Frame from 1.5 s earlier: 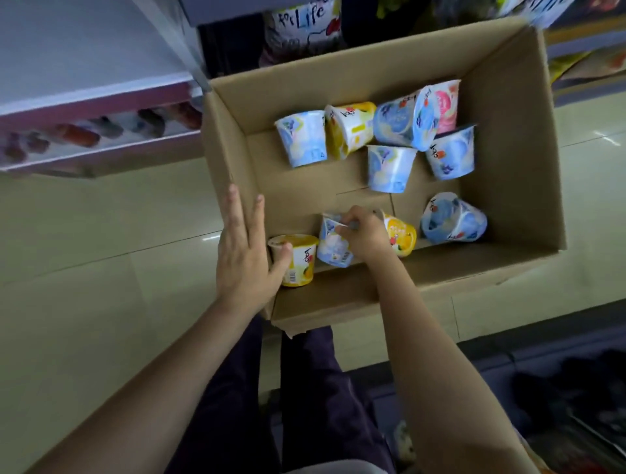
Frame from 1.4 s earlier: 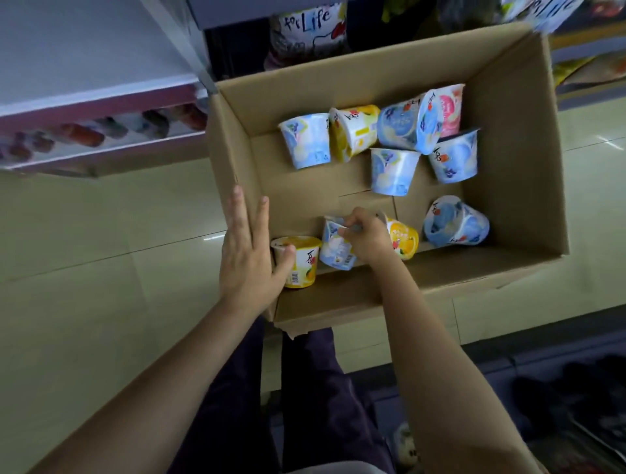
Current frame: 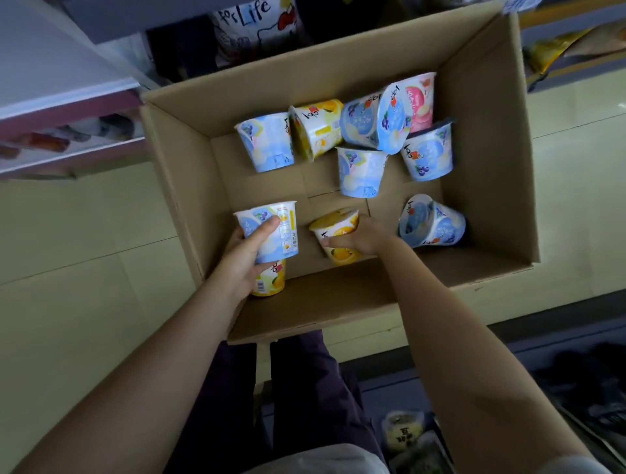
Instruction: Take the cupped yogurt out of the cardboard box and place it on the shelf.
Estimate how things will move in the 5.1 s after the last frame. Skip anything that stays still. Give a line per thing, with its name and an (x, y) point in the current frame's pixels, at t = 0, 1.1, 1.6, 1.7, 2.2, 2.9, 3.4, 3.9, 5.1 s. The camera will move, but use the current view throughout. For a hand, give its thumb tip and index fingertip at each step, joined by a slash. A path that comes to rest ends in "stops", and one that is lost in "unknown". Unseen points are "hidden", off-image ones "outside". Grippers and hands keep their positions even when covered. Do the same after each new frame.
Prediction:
yellow yogurt cup: (268, 279) (268, 279) (268, 279) (268, 279) (268, 279) (268, 279) (268, 279) (268, 279) (261, 260)

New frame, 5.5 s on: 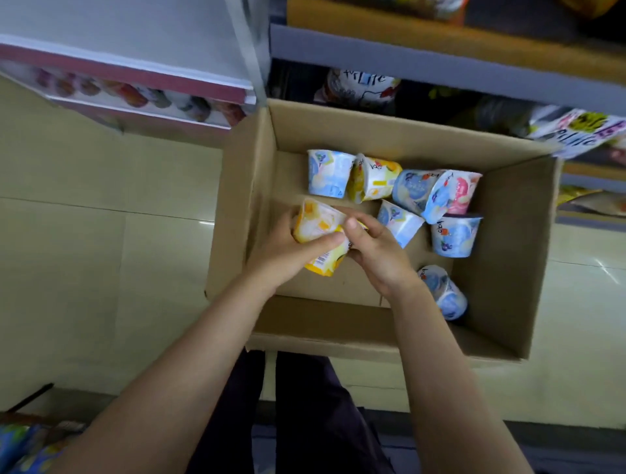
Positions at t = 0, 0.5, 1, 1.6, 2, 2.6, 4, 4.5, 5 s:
yellow yogurt cup: (321, 237) (293, 229) (296, 225) (294, 233) (300, 226) outside hidden hidden hidden
blue yogurt cup: (330, 173) (330, 173) (314, 170) (312, 164) (341, 167) outside hidden hidden hidden
left hand: (345, 234)/(322, 217) (302, 214)/(300, 220) (302, 211)/(300, 217) (303, 217)/(296, 225) (312, 215)/(308, 219) outside unknown
right hand: (342, 216)/(334, 208) (325, 191)/(326, 194) (315, 183)/(324, 191) (306, 176)/(309, 182) (335, 184)/(330, 187) outside unknown

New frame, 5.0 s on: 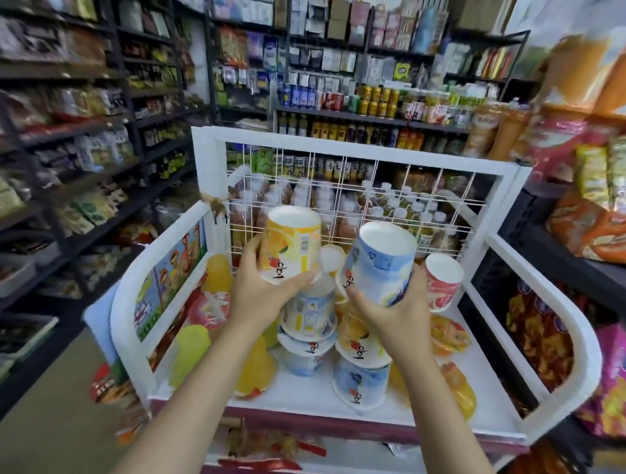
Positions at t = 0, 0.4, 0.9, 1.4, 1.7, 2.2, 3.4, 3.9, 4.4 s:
yellow yogurt cup: (291, 244) (209, 277) (207, 284) (203, 285) (205, 284) (203, 283) hidden hidden hidden
blue yogurt cup: (379, 264) (270, 250) (265, 268) (254, 278) (252, 275) (254, 270) stops
left hand: (310, 275)/(267, 237) (237, 293)/(192, 279) (225, 302)/(168, 262) (225, 306)/(187, 260) (226, 307)/(190, 260) (223, 309)/(195, 264) outside outside outside
right hand: (346, 289)/(386, 256) (252, 279)/(288, 250) (257, 289)/(287, 272) (261, 283)/(265, 257) (260, 279)/(267, 248) (289, 293)/(306, 275) outside outside outside

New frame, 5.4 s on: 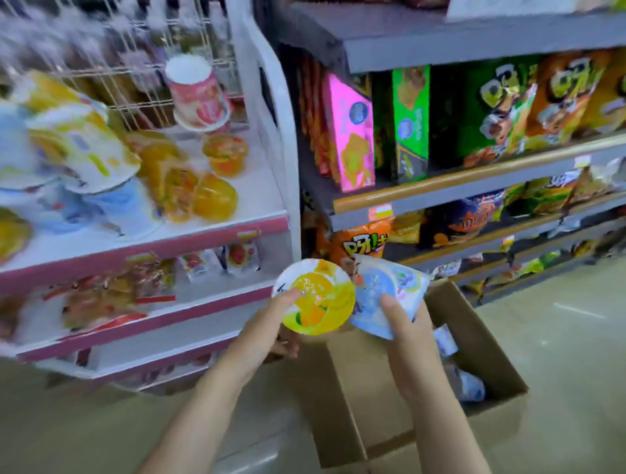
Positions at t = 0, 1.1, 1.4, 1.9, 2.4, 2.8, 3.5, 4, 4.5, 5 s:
yellow yogurt cup: (314, 296) outside outside outside outside (41, 236) (44, 218) (32, 215) (39, 217) (39, 217)
blue yogurt cup: (387, 296) (1, 38) outside outside outside stops
left hand: (299, 290)/(305, 306) outside outside outside outside outside outside outside (211, 319)/(218, 291) (397, 340)/(392, 322)
right hand: (368, 304)/(374, 282) outside outside outside outside outside/(42, 204) (15, 235)/(34, 196) (20, 249)/(10, 204) (246, 334)/(276, 301) (415, 351)/(429, 340)

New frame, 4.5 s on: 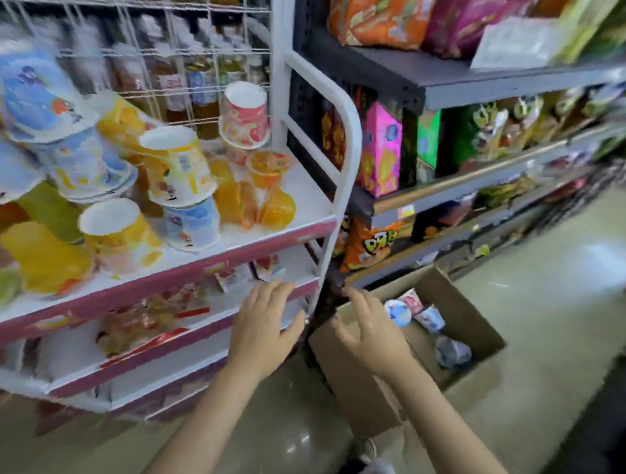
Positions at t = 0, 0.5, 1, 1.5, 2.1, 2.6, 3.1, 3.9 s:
blue yogurt cup: (396, 313) (396, 313) (397, 314) (396, 308) (402, 316) (382, 317) (388, 316) (301, 349)
pink yogurt cup: (411, 301) (411, 301) (411, 301) (411, 301) (411, 301) (407, 300) (411, 302) (364, 336)
left hand: (308, 310)/(299, 288) (414, 320)/(405, 306) (394, 325)/(386, 323) (405, 321)/(387, 309) (411, 324)/(393, 305) (392, 309)/(375, 313) (395, 310)/(382, 311) (316, 377)/(292, 348)
right hand: (339, 319)/(349, 291) (428, 327)/(434, 317) (405, 318)/(408, 323) (403, 319)/(405, 315) (414, 313)/(414, 327) (400, 305)/(418, 297) (406, 306)/(420, 308) (350, 365)/(362, 324)

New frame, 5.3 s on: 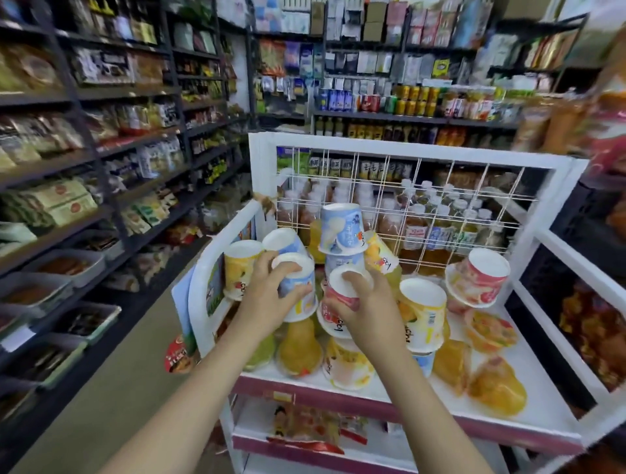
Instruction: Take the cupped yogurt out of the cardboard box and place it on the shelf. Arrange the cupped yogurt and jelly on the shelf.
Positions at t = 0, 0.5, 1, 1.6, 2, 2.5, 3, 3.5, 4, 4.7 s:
left hand: (307, 286)/(299, 270) (306, 301)/(288, 256) (300, 308)/(291, 270) outside outside outside outside outside outside outside
right hand: (326, 299)/(344, 276) (332, 320)/(362, 283) (340, 327)/(369, 291) outside outside outside outside outside outside outside

